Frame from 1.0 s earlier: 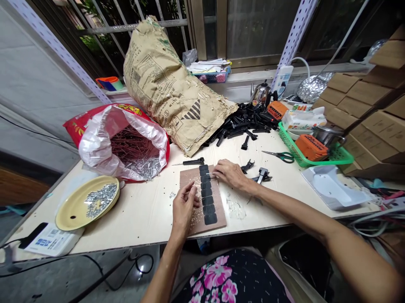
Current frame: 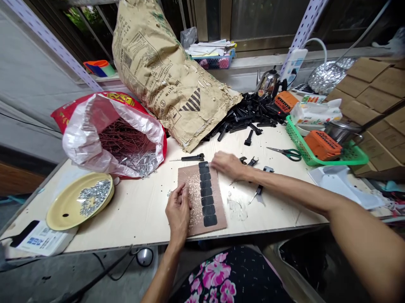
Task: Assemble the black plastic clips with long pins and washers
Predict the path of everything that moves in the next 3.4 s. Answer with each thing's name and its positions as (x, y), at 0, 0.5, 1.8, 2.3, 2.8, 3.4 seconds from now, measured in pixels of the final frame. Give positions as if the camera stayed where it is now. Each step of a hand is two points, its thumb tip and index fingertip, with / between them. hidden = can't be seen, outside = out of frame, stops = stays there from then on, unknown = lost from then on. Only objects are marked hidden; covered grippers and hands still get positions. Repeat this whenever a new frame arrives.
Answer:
black plastic clip with pin: (193, 157) (193, 157) hidden (221, 198) (226, 197) (230, 196)
left hand: (188, 190)/(185, 184) (187, 192)/(185, 185) (164, 201)/(169, 200) (164, 206)/(169, 204) (170, 203)/(174, 197) (178, 200)/(181, 199)

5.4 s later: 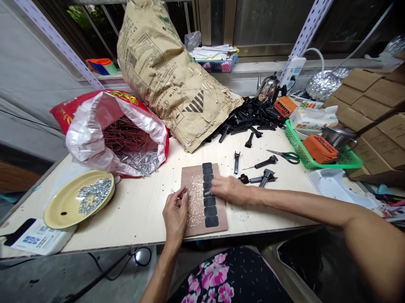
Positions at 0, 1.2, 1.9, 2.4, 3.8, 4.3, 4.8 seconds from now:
black plastic clip with pin: (237, 162) (237, 162) (372, 233) hidden hidden hidden hidden
bunch of black plastic clips: hidden hidden hidden hidden (223, 135) (209, 151) (203, 148)
left hand: (187, 194)/(184, 187) (234, 170)/(233, 172) (356, 261)/(346, 265) (334, 279)/(341, 262) (220, 139)/(219, 139) (223, 152)/(220, 151) (213, 148)/(211, 145)
right hand: (215, 177)/(219, 184) (255, 172)/(255, 170) outside outside (233, 142)/(232, 139) (219, 143)/(217, 148) (213, 136)/(212, 128)

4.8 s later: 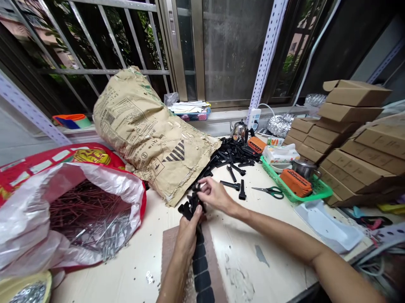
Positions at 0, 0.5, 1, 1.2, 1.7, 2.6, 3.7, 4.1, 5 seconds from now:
bunch of black plastic clips: (191, 207) (189, 220) (191, 221) (190, 221) (177, 231) outside outside outside outside
left hand: (203, 207)/(200, 200) (202, 219)/(200, 208) (204, 222)/(202, 216) (205, 223)/(201, 216) (197, 231)/(196, 223) outside outside outside outside
right hand: (201, 190)/(199, 179) (219, 189)/(215, 184) (248, 191)/(241, 193) (243, 192)/(240, 193) (199, 239)/(187, 218) (128, 222)/(122, 231) (128, 246)/(130, 248) (100, 256)/(103, 253) (116, 230)/(123, 227)

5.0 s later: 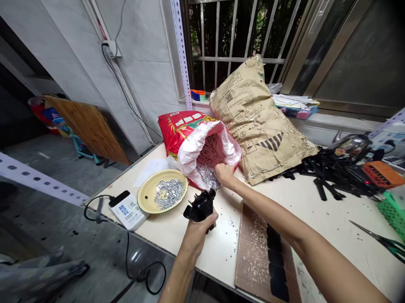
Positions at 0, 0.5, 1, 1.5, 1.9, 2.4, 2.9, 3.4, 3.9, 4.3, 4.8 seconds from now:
bunch of black plastic clips: (201, 206) (204, 213) (204, 206) (201, 207) (209, 217) (209, 200) (208, 202) (191, 198) (208, 198) (200, 198) (195, 200)
left hand: (218, 214)/(215, 212) (213, 208)/(214, 206) (218, 210)/(212, 205) (209, 203)/(211, 206) (214, 209)/(217, 213) (223, 207)/(217, 203) (219, 206)/(209, 197) (204, 201)/(198, 198) (215, 205)/(208, 196) (209, 205)/(200, 197) (210, 208)/(203, 210)
right hand: (217, 172)/(218, 173) (215, 174)/(215, 174) (226, 176)/(228, 163) (226, 177)/(229, 167) (229, 179)/(233, 166) (238, 178)/(242, 168) (219, 198)/(215, 192) (215, 182)/(217, 187) (220, 175)/(221, 168) (219, 175)/(218, 174) (218, 177)/(214, 176)

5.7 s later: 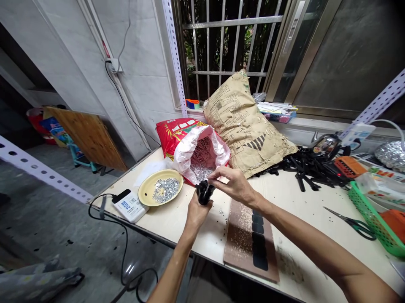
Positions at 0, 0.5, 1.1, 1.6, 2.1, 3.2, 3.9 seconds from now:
bunch of black plastic clips: (204, 191) (205, 182) (215, 182) (219, 188) (264, 175) (259, 186) (259, 186)
black plastic clip with pin: hidden hidden hidden hidden hidden (295, 243) (306, 234)
left hand: (211, 201)/(206, 188) (217, 192)/(211, 188) (224, 186)/(221, 187) (236, 194)/(229, 188) (259, 184)/(264, 168) (288, 243)/(308, 228) (160, 190)/(160, 188)
right hand: (210, 184)/(207, 184) (237, 180)/(231, 173) (224, 187)/(216, 186) (228, 207)/(219, 189) (302, 208)/(294, 195) (297, 212)/(284, 208) (274, 218)/(273, 213)

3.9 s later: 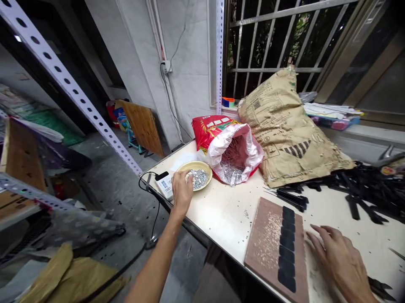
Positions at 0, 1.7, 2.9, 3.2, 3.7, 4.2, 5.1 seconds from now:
black plastic clip with pin: (378, 288) (378, 288) (378, 288) (378, 288) (363, 262) (347, 250) (309, 247)
handful of small metal washers: hidden (195, 176) (229, 205) (248, 205) stops
left hand: (194, 176)/(194, 175) (189, 185)/(185, 191) (217, 192)/(220, 188) (238, 209)/(240, 204) (251, 210)/(253, 211) (250, 203)/(248, 202) (257, 209)/(253, 206)
right hand: (311, 236)/(309, 229) (193, 170)/(196, 170) (229, 199)/(225, 199) (260, 198)/(250, 192) (337, 245)/(326, 235) (328, 234)/(316, 229) (267, 219)/(260, 212)

